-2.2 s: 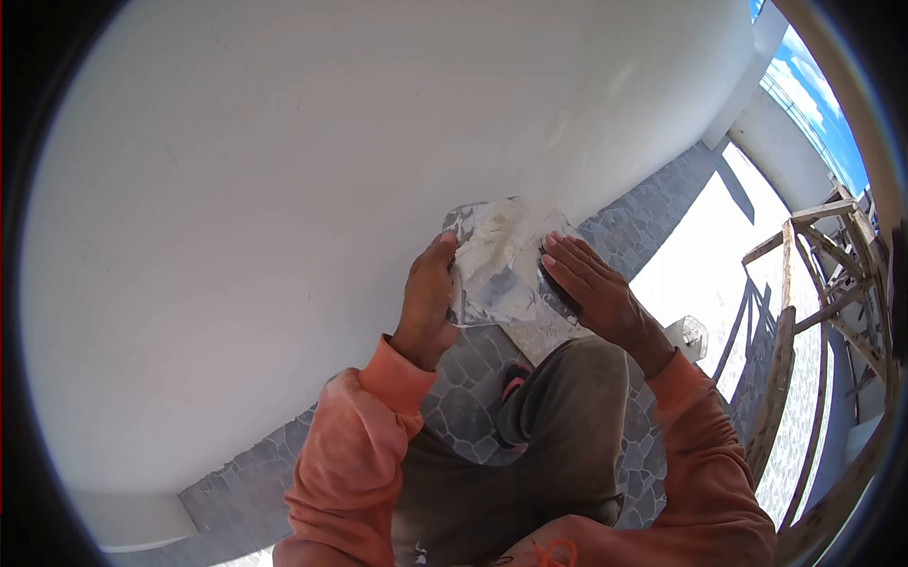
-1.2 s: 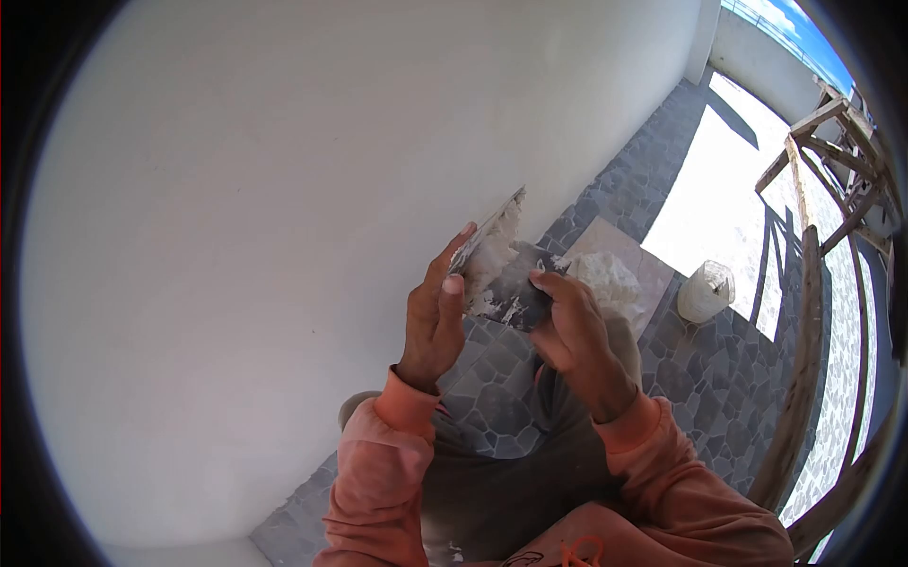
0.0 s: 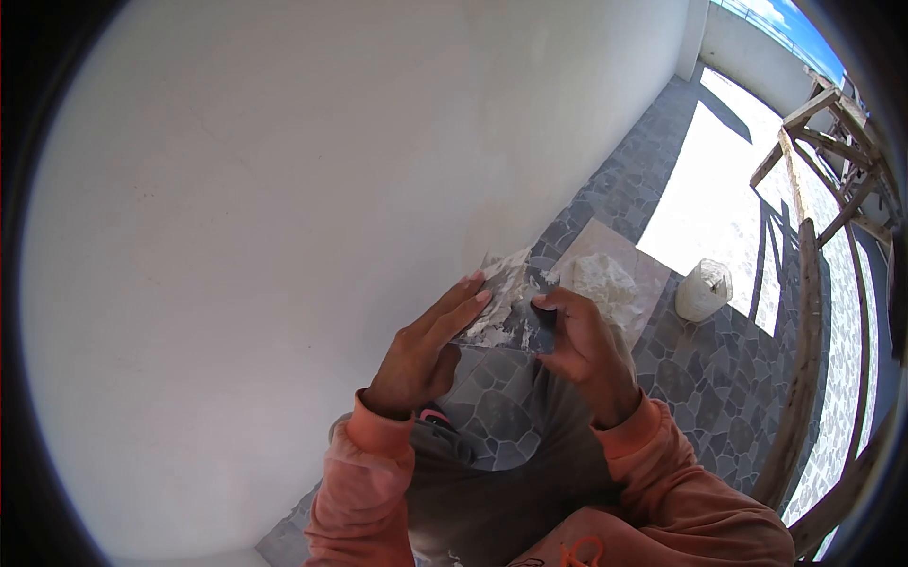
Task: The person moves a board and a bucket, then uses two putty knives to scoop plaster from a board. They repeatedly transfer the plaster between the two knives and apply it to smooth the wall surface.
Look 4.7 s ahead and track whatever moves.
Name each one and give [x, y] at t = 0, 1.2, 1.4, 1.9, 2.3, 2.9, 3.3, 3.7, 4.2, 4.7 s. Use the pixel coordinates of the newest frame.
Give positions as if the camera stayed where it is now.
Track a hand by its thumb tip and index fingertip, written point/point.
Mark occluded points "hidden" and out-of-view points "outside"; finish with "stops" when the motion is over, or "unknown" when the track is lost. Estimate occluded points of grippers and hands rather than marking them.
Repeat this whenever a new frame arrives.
light gray steel putty knife: [491, 295] [461, 309] [444, 301] [449, 303] [403, 279] [473, 279] [477, 284] [461, 304] [454, 304] [408, 266]
dark steel putty knife: [522, 312] [559, 212] [477, 321] [499, 293] [554, 254] [519, 299] [543, 254] [557, 193] [501, 310] [569, 222]
left hand: [444, 344]/[487, 294] [425, 294]/[452, 275] [413, 287]/[438, 269] [410, 289]/[427, 270] [357, 277]/[368, 263] [454, 318]/[451, 276] [458, 329]/[456, 285] [427, 290]/[447, 280] [422, 292]/[443, 275] [361, 265]/[380, 251]
right hand: [540, 295]/[515, 285] [551, 271]/[541, 226] [502, 317]/[453, 303] [531, 287]/[475, 275] [570, 271]/[566, 270] [523, 316]/[529, 296] [571, 247]/[566, 246] [561, 245]/[558, 212] [525, 325]/[472, 307] [591, 256]/[585, 243]

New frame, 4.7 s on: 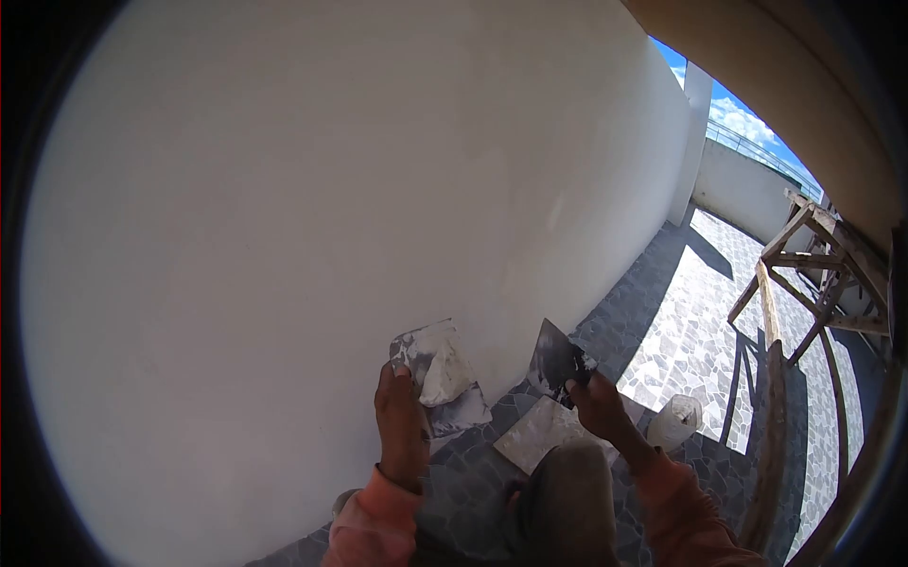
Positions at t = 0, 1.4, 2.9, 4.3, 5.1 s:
light gray steel putty knife: [440, 378] [486, 382] [482, 360] [471, 366] [478, 357]
dark steel putty knife: [559, 363] [530, 396] [542, 362] [612, 121] [589, 108]
left hand: [404, 369]/[419, 363] [491, 439]/[471, 395] [456, 349]/[474, 346] [448, 360]/[460, 358] [453, 345]/[466, 348]
right hand: [573, 389]/[569, 379] [550, 392]/[541, 383] [567, 379]/[536, 347] [614, 126]/[618, 130] [588, 108]/[590, 102]

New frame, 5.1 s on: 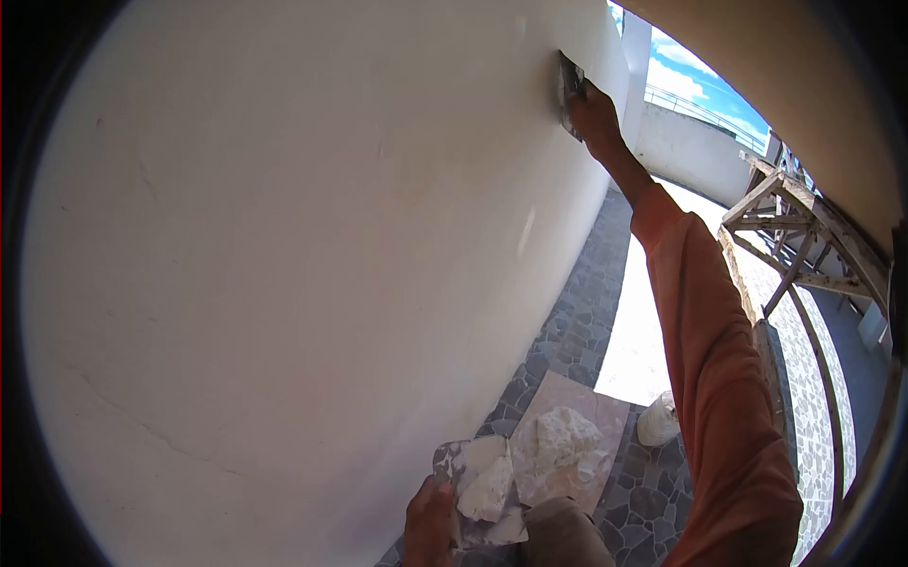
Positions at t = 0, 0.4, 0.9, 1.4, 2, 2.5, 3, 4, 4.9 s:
light gray steel putty knife: [480, 490] [505, 483] [491, 493] [493, 493] [486, 493] [491, 490] stops
dark steel putty knife: [570, 94] [586, 108] [581, 95] [570, 99] [562, 65] [593, 88] [566, 106] [542, 127] [597, 61]
left hand: [445, 485]/[460, 478] [477, 477]/[488, 463] [459, 479]/[474, 478] [460, 488]/[473, 475] [454, 490]/[465, 480] [464, 484]/[474, 474] stops
right hand: [571, 95]/[569, 85] [588, 115]/[592, 109] [575, 101]/[575, 96] [579, 102]/[580, 106] [571, 93]/[563, 56] [592, 90]/[592, 93] [578, 115]/[579, 104] [551, 163]/[542, 125] [598, 62]/[598, 67]

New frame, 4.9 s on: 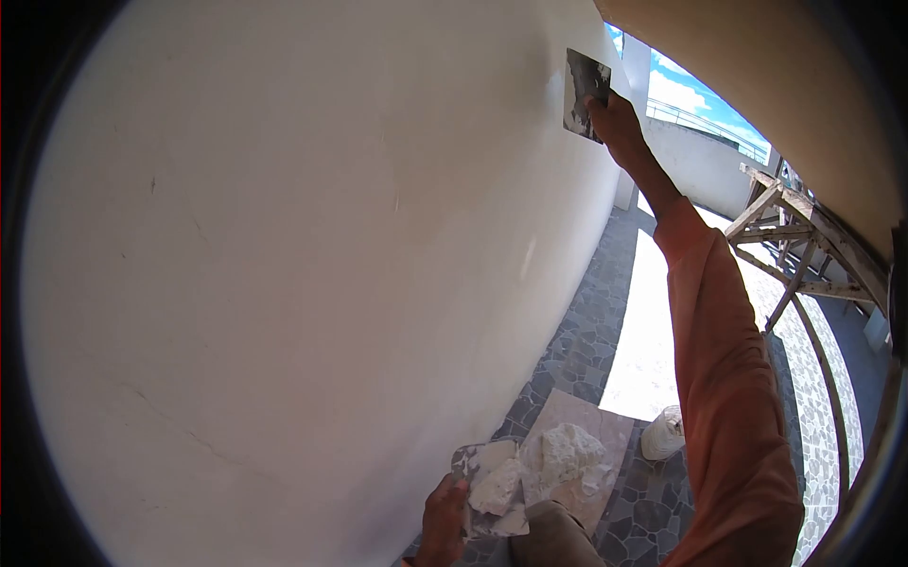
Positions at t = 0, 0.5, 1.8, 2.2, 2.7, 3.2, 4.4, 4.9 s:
dark steel putty knife: [586, 95] [557, 90] [575, 107] [573, 96] [529, 145] [523, 73] [551, 117] [576, 212]
left hand: [463, 483]/[474, 472] [457, 484]/[470, 471] [467, 490]/[481, 479] [457, 491]/[471, 479] [463, 490]/[477, 477] [457, 493]/[471, 478] [452, 493]/[466, 476] [446, 495]/[461, 475]
right hand: [586, 96]/[587, 100] [559, 109]/[563, 98] [578, 128]/[577, 121] [568, 96]/[567, 98] [554, 159]/[532, 129] [542, 102]/[530, 75] [557, 136]/[560, 131] [582, 226]/[580, 221]

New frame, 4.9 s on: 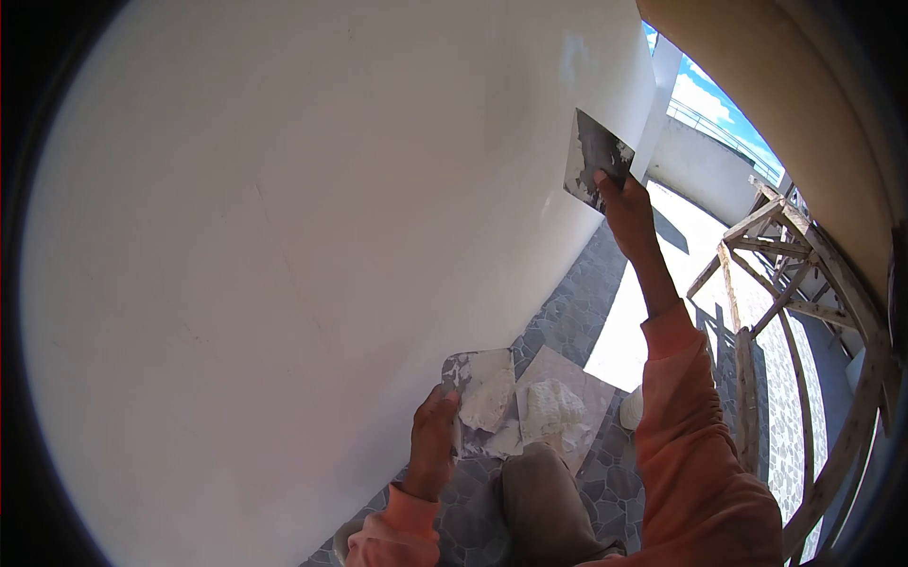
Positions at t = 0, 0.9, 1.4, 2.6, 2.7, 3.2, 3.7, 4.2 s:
light gray steel putty knife: [481, 403] [480, 405] [480, 405] [482, 404] [480, 403] [479, 394] [473, 382] [479, 389]
dark steel putty knife: [596, 162] [565, 195] [534, 212] [575, 182] [570, 183] [563, 234] [522, 403] [560, 361]
right hand: [600, 172]/[597, 171] [564, 208]/[566, 203] [529, 244]/[535, 209] [572, 192]/[575, 191] [569, 199]/[570, 189] [559, 253]/[557, 252] [515, 432]/[507, 381] [575, 380]/[555, 355]

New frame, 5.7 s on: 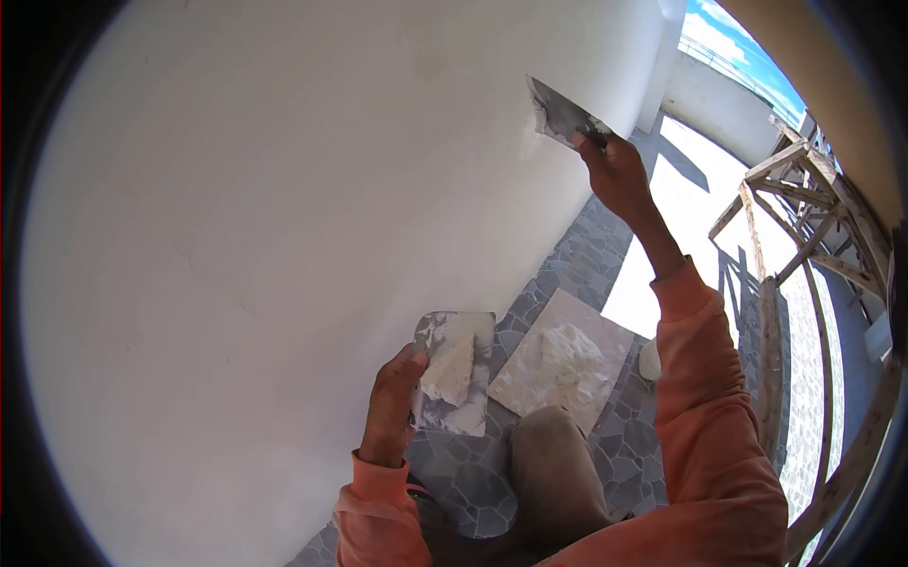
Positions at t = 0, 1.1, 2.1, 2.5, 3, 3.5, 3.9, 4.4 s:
light gray steel putty knife: [453, 371] [437, 385] [442, 367] [433, 371] [441, 374] [448, 396] [461, 380] [444, 390]
dark steel putty knife: [566, 118] [467, 193] [552, 209] [467, 428] [547, 333] [505, 405] [537, 384] [541, 103]
left hand: [427, 352]/[447, 342] [401, 369]/[420, 350] [404, 358]/[425, 342] [394, 362]/[421, 348] [402, 362]/[427, 350] [426, 372]/[452, 363] [426, 365]/[450, 355] [410, 373]/[431, 360]
right hand: [574, 136]/[574, 138] [490, 219]/[465, 175] [562, 250]/[548, 224] [475, 425]/[442, 415] [585, 336]/[536, 326] [538, 409]/[495, 418] [582, 351]/[531, 367] [561, 125]/[544, 100]

